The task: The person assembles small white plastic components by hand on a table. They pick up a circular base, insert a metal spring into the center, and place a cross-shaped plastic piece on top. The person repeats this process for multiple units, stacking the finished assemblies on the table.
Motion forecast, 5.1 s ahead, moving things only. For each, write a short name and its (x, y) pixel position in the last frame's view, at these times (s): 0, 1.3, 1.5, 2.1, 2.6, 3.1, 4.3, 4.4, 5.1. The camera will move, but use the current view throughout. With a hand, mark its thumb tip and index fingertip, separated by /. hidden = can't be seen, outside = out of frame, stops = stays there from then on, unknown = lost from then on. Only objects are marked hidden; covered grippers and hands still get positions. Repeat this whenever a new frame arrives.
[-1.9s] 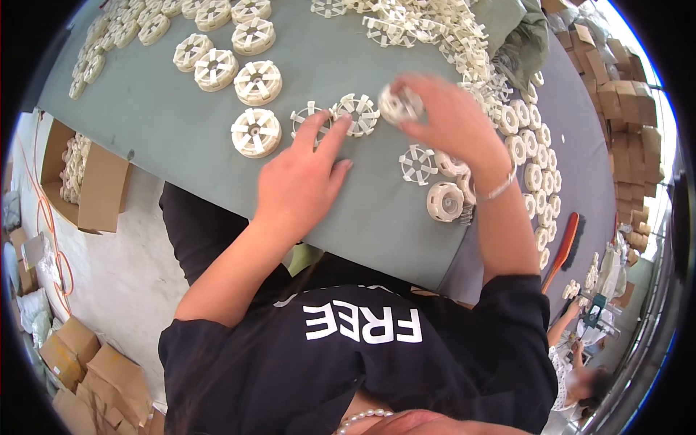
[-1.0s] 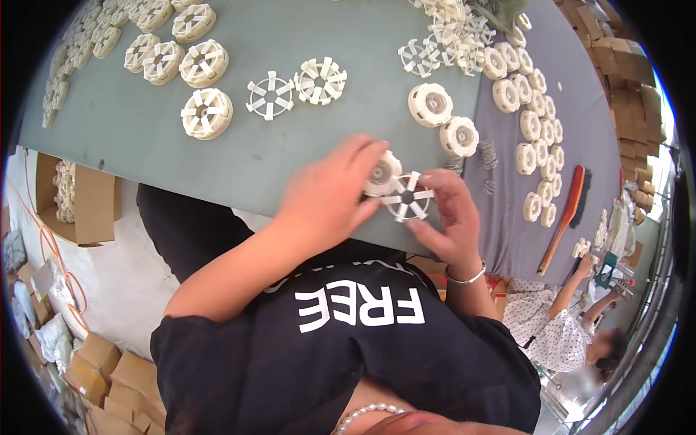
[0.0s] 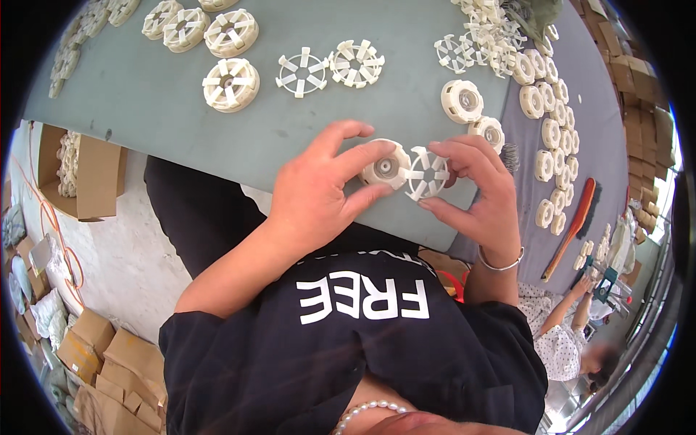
round white plastic base: (386, 165) (365, 158) (369, 164) hidden hidden hidden hidden hidden hidden
round white plastic base: (462, 101) (462, 101) (462, 101) (492, 82) (387, 149) (365, 164) (361, 168) stops
white spoked plastic ring: (425, 174) (365, 156) (368, 162) hidden hidden hidden hidden hidden hidden
white spoked plastic ring: hidden hidden hidden (450, 54) (450, 52) (420, 76) (392, 164) (370, 166) (360, 168)
left hand: (376, 188)/(386, 146) (361, 171)/(359, 119) (367, 189)/(374, 129) (320, 94)/(312, 56) (380, 182)/(389, 121) (360, 190)/(369, 149) (365, 202)/(354, 141) (359, 192)/(353, 135) (358, 197)/(350, 131)
right hand: (425, 199)/(434, 147) (368, 186)/(381, 136) (376, 200)/(381, 142) (484, 96)/(503, 80) (441, 72)/(449, 57) (422, 96)/(431, 79) (407, 186)/(399, 138) (389, 191)/(374, 148) (381, 191)/(357, 150)

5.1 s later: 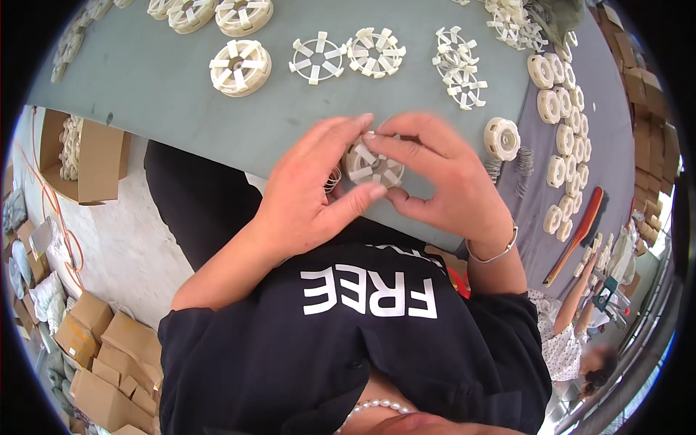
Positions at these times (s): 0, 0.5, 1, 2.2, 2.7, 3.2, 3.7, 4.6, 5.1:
round white plastic base: (373, 164) (372, 159) (366, 158) (114, 38) stops
round white plastic base: (501, 138) (501, 138) (501, 138) (415, 145) (390, 147) (392, 146) (389, 147) (163, 10) (163, 10)
round white plastic base: hidden hidden hidden hidden hidden hidden hidden (492, 98) (464, 114)
round white plastic base: hidden hidden hidden hidden hidden hidden hidden (503, 64) (464, 68)
round white plastic base: hidden hidden hidden hidden hidden hidden hidden (529, 96) (502, 86)
white spoked plastic ring: (375, 162) (372, 157) (366, 156) (113, 37) stops
white spoked plastic ring: (467, 90) (467, 90) (467, 90) (461, 87) (485, 106) (472, 118) (390, 144) (160, 9) (160, 9)
left hand: (371, 192)/(366, 122) (370, 187)/(372, 122) (364, 193)/(373, 125) (398, 184)/(411, 114) (386, 177)/(395, 115) (397, 172)/(403, 119) (389, 160)/(390, 113) (253, 68)/(254, 50) (124, 46)/(120, 50)
right hand: (394, 186)/(374, 143) (387, 180)/(369, 136) (392, 184)/(382, 159) (453, 104)/(461, 78) (485, 122)/(494, 87) (473, 146)/(477, 103) (397, 174)/(410, 127) (483, 112)/(490, 70) (465, 148)/(464, 105)

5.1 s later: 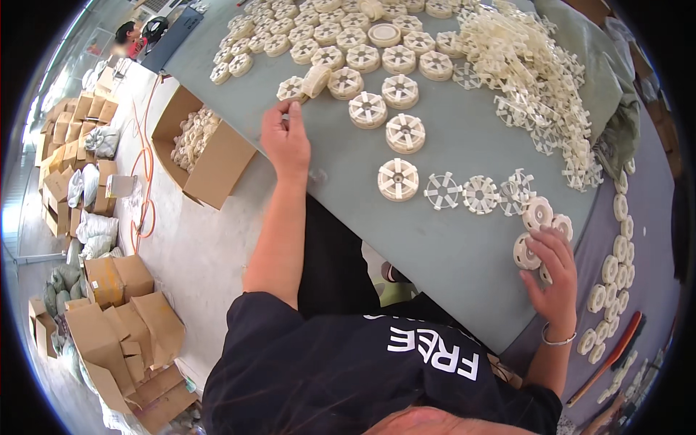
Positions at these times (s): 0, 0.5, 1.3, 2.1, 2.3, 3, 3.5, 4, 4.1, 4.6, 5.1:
round white plastic base: (529, 251) (525, 249) (528, 250) (480, 269) stops
white spoked plastic ring: (517, 194) (517, 194) (517, 194) (517, 194) (517, 194) (517, 194) (529, 153) (505, 223) (504, 224) (517, 294) (519, 280)
white spoked plastic ring: hidden hidden (517, 183) (517, 183) (517, 183) (517, 183) (524, 144) (502, 200) (507, 201) (448, 184) (446, 184)
left hand: (300, 103)/(292, 102) (303, 97)/(291, 82) (436, 188)/(445, 145) (323, 408)/(374, 414) (246, 416)/outside unknown
right hand: (526, 276)/(531, 243) (384, 237)/(372, 213) (535, 264)/(543, 247) (510, 240)/(516, 221) (512, 204)/(515, 188) (540, 231)/(548, 219) (528, 152)/(527, 150) (511, 223)/(515, 213) (512, 226)/(516, 220) (509, 305)/(525, 280) (512, 302)/(529, 265)

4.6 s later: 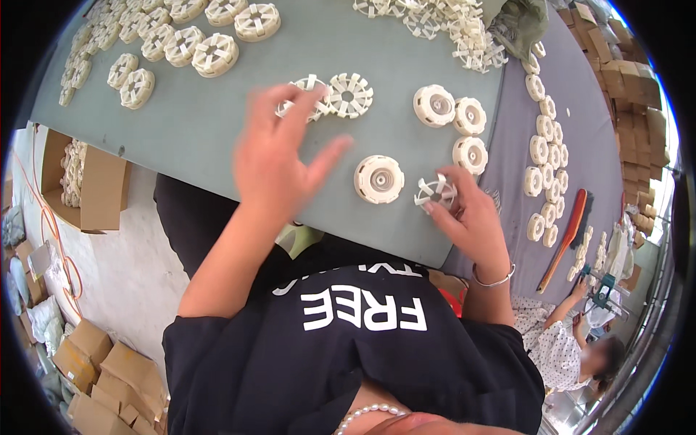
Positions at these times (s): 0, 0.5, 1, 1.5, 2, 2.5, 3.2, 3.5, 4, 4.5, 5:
round white plastic base: (378, 178) (377, 185) (377, 185) (292, 170) (173, 81) stops
round white plastic base: (434, 105) (434, 105) (434, 105) (434, 105) (434, 105) (434, 105) (372, 165) (368, 169) (367, 174) (353, 131) (353, 131)
white spoked plastic ring: (436, 195) (433, 179) (380, 183) (293, 170) (172, 80) stops
white spoked plastic ring: (307, 96) (344, 60) stops
white spoked plastic ring: (294, 104) (294, 104) (294, 104) (294, 104) (294, 104) (313, 70) stops
white spoked plastic ring: (348, 95) (348, 95) (348, 95) (348, 95) (348, 95) (348, 95) (430, 79) (393, 158) (367, 172) (354, 129) (354, 129)
white spoked plastic ring: (348, 96) (348, 96) (348, 96) (348, 96) (348, 96) (348, 96) (410, 79) stops
left hand: (343, 150)/(329, 94) (378, 210)/(375, 166) (369, 196)/(373, 155) (284, 190)/(271, 140) (309, 129)/(294, 85) (349, 117)/(338, 83) (366, 194)/(370, 143) (368, 201)/(356, 145) (363, 189)/(359, 142) (321, 153)/(312, 110) (396, 192)/(395, 135)
right hand: (432, 209)/(441, 177) (434, 206)/(441, 160) (385, 212)/(388, 166) (443, 164)/(454, 121) (363, 121)/(357, 87) (403, 62)/(405, 48) (429, 100)/(437, 68) (402, 182)/(394, 137) (378, 196)/(372, 153) (426, 98)/(428, 71) (409, 191)/(401, 161)

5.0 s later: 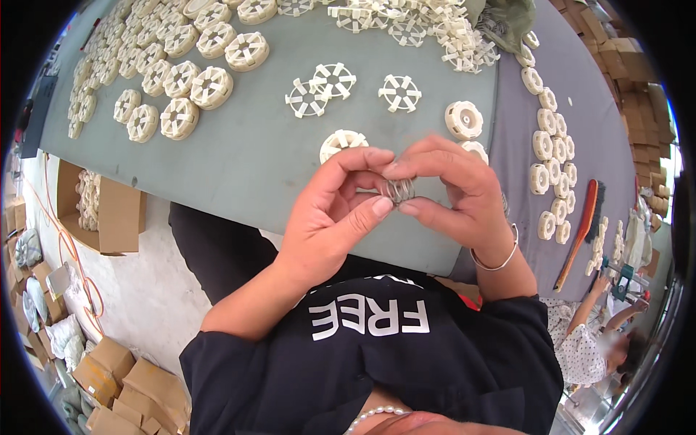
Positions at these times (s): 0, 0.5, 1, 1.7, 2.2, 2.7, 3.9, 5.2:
round white plastic base: (344, 150) (227, 134) (177, 153) stops
round white plastic base: (463, 120) (463, 120) (398, 153) (359, 187) (363, 184) (232, 106) stops
round white plastic base: (473, 153) (473, 153) (473, 153) (473, 153) (473, 153) (413, 165) (360, 183) (360, 183)
white spoked plastic ring: (344, 148) (227, 133) (176, 152) stops
white spoked plastic ring: (399, 94) (399, 94) (399, 94) (389, 160) (363, 182) (231, 105) stops
metal coil spring: (399, 190) (470, 119) (396, 154) (363, 187) hidden hidden hidden hidden
tangled metal coil springs: hidden hidden hidden hidden hidden hidden (403, 225) (434, 197)
left hand: (389, 208)/(386, 151) (248, 157)/(243, 121) (373, 192)/(367, 140) (369, 207)/(362, 161) (364, 198)/(357, 158) (352, 197)/(330, 139) (408, 235)/(406, 191) (404, 238)/(415, 231)
right hand: (404, 205)/(392, 177) (474, 131)/(474, 115) (405, 163)/(395, 131) (400, 185)/(392, 141) (369, 209)/(373, 165) (417, 184)/(418, 146) (406, 233)/(411, 211) (425, 220)/(442, 189)

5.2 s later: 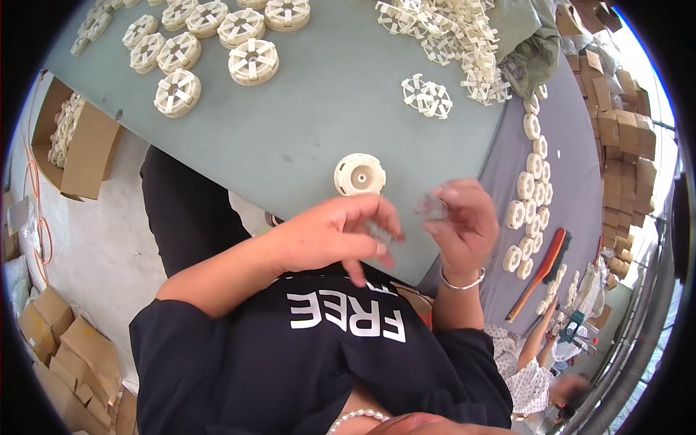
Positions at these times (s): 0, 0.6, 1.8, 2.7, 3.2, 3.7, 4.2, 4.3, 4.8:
round white plastic base: hidden hidden hidden (524, 104) (450, 134) stops
round white plastic base: hidden hidden (539, 125) (504, 126) (470, 183) stops
tangled metal coil springs: (431, 207) (389, 224) (488, 209) (459, 195) (443, 188) (410, 210) (458, 135) (461, 135) (464, 139)
left hand: (396, 239)/(402, 236) (377, 201)/(373, 236) (347, 191)/(347, 161) (323, 186)/(332, 175) (360, 197)/(367, 138) (360, 197)/(370, 152) stops
right hand: (416, 227)/(441, 201) (405, 225)/(412, 220) (498, 204)/(493, 198) (512, 106)/(523, 100) (431, 184)/(437, 165) (405, 222)/(408, 197) (458, 144)/(459, 129) (462, 143)/(463, 127) (465, 145)/(469, 135)

